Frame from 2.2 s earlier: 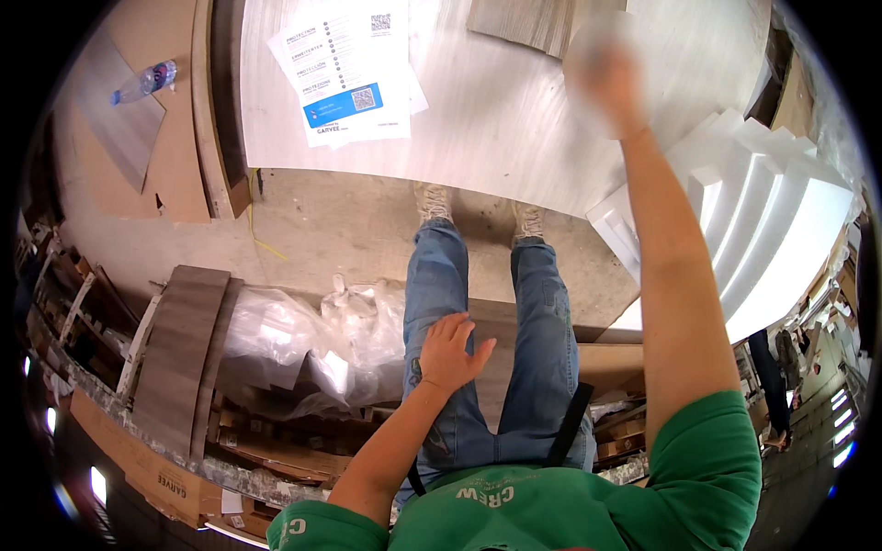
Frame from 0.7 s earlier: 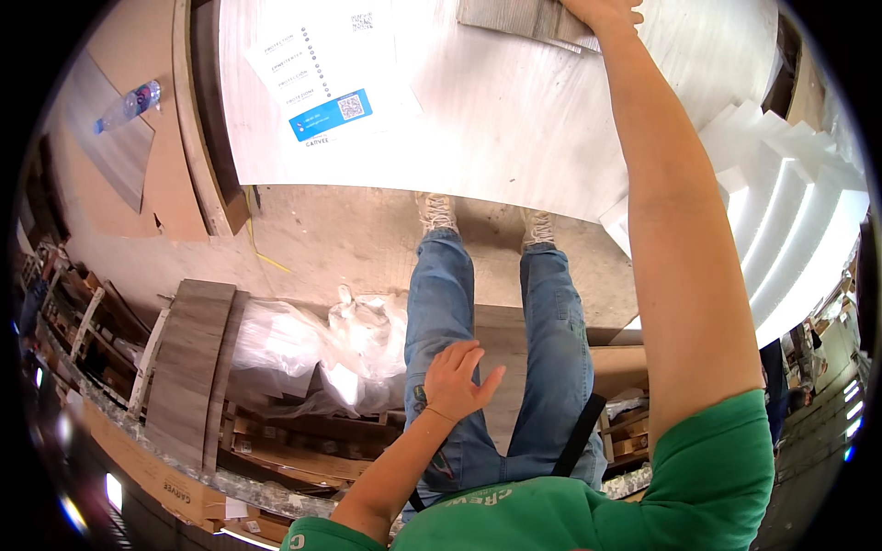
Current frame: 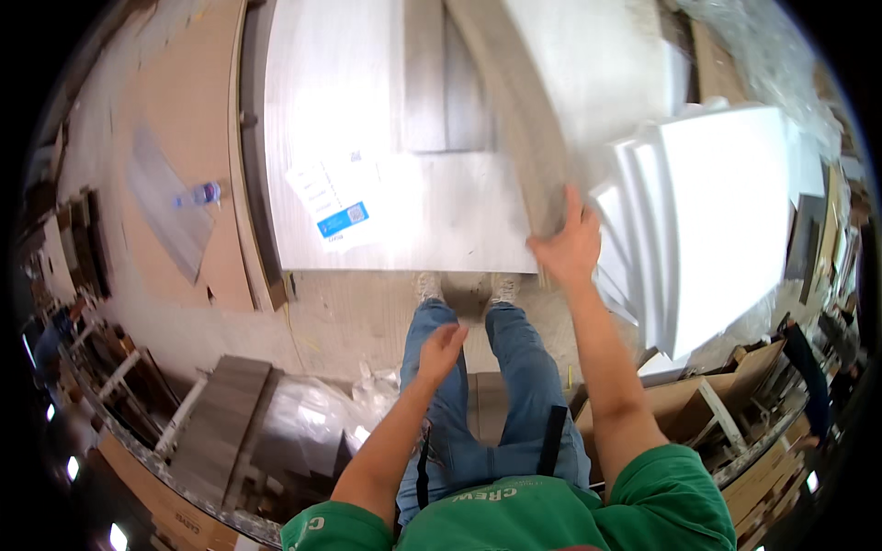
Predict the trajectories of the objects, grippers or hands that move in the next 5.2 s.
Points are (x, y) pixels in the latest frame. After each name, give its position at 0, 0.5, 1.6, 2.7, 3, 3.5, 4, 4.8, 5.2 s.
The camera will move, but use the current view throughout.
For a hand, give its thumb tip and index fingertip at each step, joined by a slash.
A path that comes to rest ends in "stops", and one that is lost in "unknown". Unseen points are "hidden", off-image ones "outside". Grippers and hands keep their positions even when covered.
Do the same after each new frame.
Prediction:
narrow wood-grain plank: (521, 103) (554, 351) outside (645, 531) (643, 527) (634, 532) (629, 532) (642, 511) (637, 512)
left hand: (471, 331)/(462, 328) (555, 324)/(570, 325) outside outside outside (687, 536)/(672, 550) (683, 539)/(670, 549) (698, 535)/(682, 546) (695, 538)/(680, 550)
right hand: (537, 239)/(571, 187) (580, 531)/(615, 489) outside outside outside outside outside outside outside

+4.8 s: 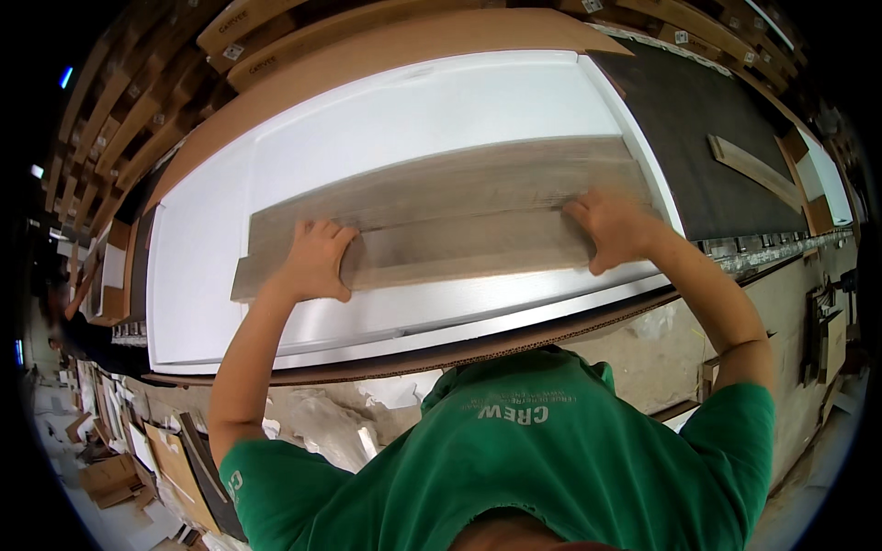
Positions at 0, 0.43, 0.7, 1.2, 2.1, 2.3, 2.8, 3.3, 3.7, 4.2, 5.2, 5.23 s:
narrow wood-grain plank: (455, 248) (456, 236) (478, 273) (471, 289) (516, 235) stops
left hand: (340, 286)/(350, 229) (349, 284)/(356, 224) (373, 314)/(366, 260) (339, 278)/(310, 239) (264, 326)/(244, 299) (259, 342)/(235, 323) (278, 379)/(264, 375) (599, 362)/(576, 345) (649, 355)/(643, 334) (627, 398)/(623, 380) (572, 404)/(560, 396) (577, 404)/(566, 396)
right hand: (601, 252)/(570, 200) (598, 252)/(575, 192) (620, 272)/(606, 217) (638, 274)/(625, 212) (610, 249)/(608, 204) (590, 258)/(586, 217) (623, 274)/(621, 235) (611, 376)/(635, 349) (662, 366)/(680, 360) (699, 375)/(696, 354) (722, 274)/(704, 283) (719, 269)/(702, 278)

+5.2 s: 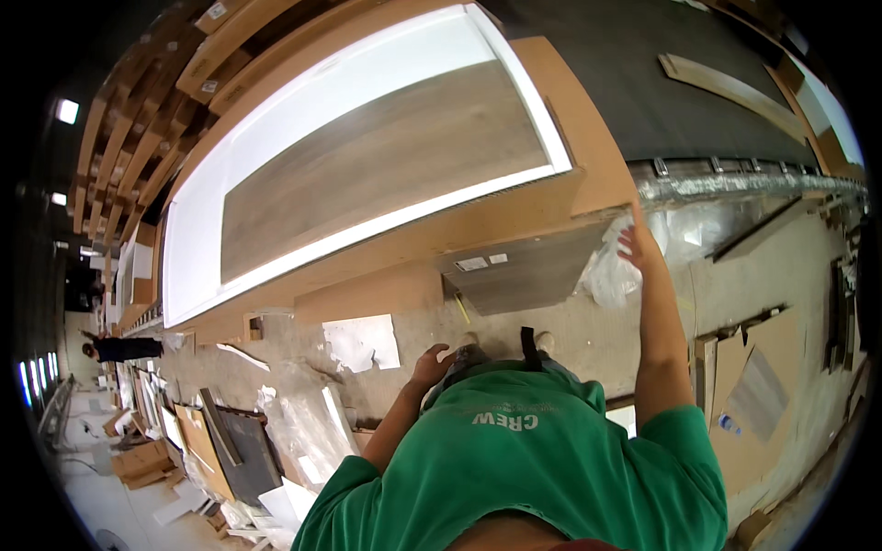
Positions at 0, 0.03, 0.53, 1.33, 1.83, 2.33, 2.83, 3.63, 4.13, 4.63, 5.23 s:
large wood-grain panel with white labels: (521, 273) (521, 273) (521, 273) (521, 273) (521, 273) (525, 268) (528, 301) (621, 295) (692, 297) (721, 275) (718, 277)
left hand: (453, 361)/(445, 352) (456, 360)/(448, 352) (413, 382)/(406, 377) (421, 336)/(414, 335) (436, 265)/(436, 271) (429, 266)/(424, 273) (510, 319)/(499, 295) (645, 301)/(634, 302) (717, 309)/(713, 312) (761, 268)/(755, 270) (761, 268)/(755, 271)
right hand: (627, 206)/(623, 225) (622, 200)/(619, 219) (635, 241)/(663, 225) (586, 417)/(591, 422) (584, 415)/(594, 411) (613, 445)/(615, 446) (663, 417)/(662, 420) (803, 242)/(802, 252) (795, 192)/(794, 199) (799, 196)/(797, 201) (799, 203)/(798, 201)

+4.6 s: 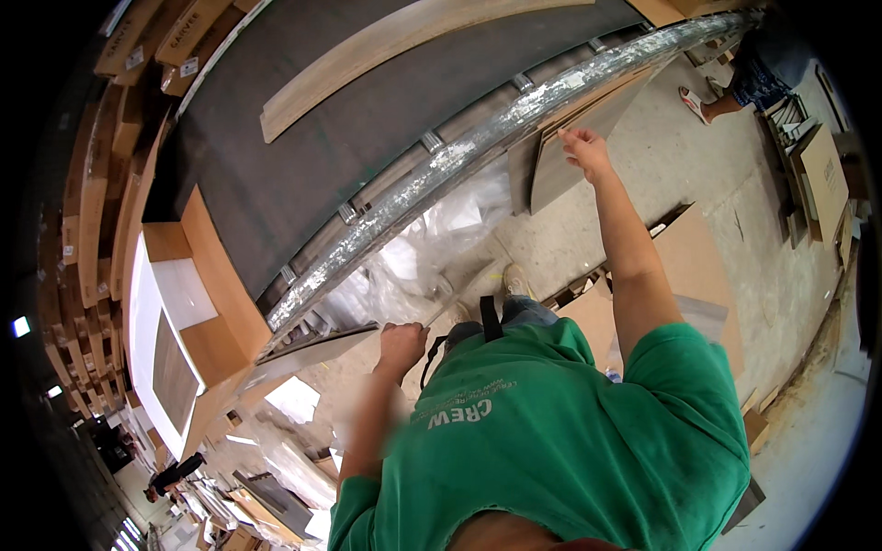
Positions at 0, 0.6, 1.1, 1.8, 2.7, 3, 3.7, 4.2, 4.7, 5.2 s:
large wood-grain panel with white labels: (444, 306) (449, 303) (429, 317) (447, 291) (413, 334) (404, 339) (292, 409) (223, 427) (168, 371) (180, 334)
large wood-grain panel: (582, 145) (581, 149) (604, 166) (495, 251) (429, 303) (416, 304) (303, 366) (238, 389) (176, 336) (186, 303)
left hand: (427, 331)/(417, 338) (433, 328)/(427, 331) (410, 349)/(403, 356) (402, 337)/(397, 338) (355, 386)/(368, 377) (401, 425)/(411, 414) (376, 466)/(363, 437) (265, 516)/(258, 501) (170, 447)/(176, 435) (183, 398)/(184, 394)
right hand: (559, 132)/(569, 135) (571, 138)/(577, 131) (628, 165)/(633, 160) (482, 301)/(482, 297) (408, 341)/(409, 330) (370, 374)/(369, 358) (241, 501)/(241, 492) (173, 372)/(182, 357) (136, 302)/(151, 284) (161, 267)/(176, 253)

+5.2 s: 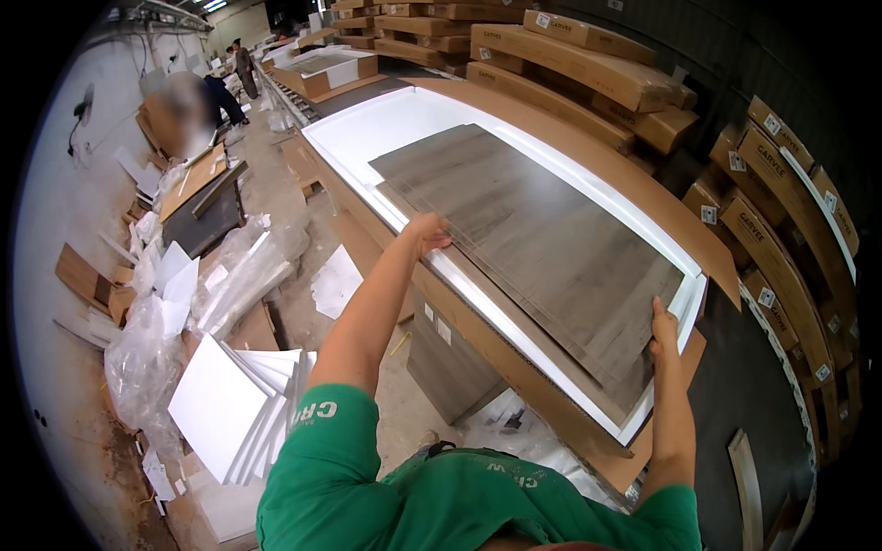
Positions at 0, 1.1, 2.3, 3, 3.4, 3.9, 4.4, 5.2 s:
large wood-grain panel: (535, 231) hidden hidden hidden hidden hidden (512, 257) (512, 257)
white instruction booklet with blue label: outside outside outside outside outside (315, 482) (444, 205) (531, 296)
left hand: (443, 219)/(444, 217) outside outside outside outside outside outside (393, 545)/(391, 549)
right hand: (656, 291)/(650, 300) (397, 334)/(397, 326) outside outside (364, 548)/(364, 544) (336, 464)/(335, 455) (512, 222)/(515, 221) (538, 181)/(548, 165)

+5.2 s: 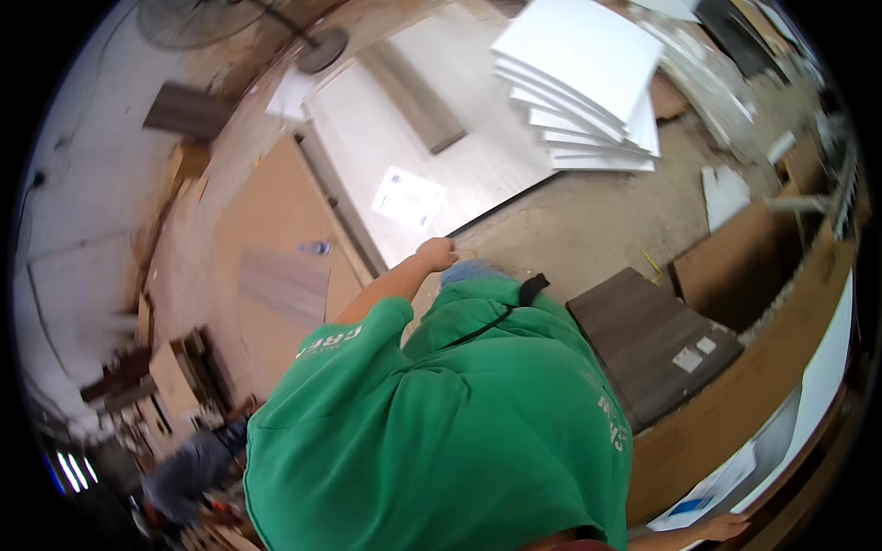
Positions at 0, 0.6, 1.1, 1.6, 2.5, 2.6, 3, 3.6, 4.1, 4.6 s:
left hand: (456, 260)/(448, 254) (428, 257)/(426, 245) (321, 198)/(311, 174) (334, 183)/(333, 169) (425, 183)/(440, 170) (437, 202)/(446, 195) (432, 233)/(430, 228) (505, 205)/(498, 194) (587, 123)/(580, 118) (610, 139)/(599, 133)
right hand: (747, 513)/(750, 521) (800, 404)/(809, 406) (742, 244)/(750, 225) (660, 254)/(666, 238) (604, 322)/(613, 315) (597, 324)/(603, 318) (579, 372)/(581, 370) (600, 336)/(600, 336) (663, 268)/(660, 270) (690, 304)/(686, 307)

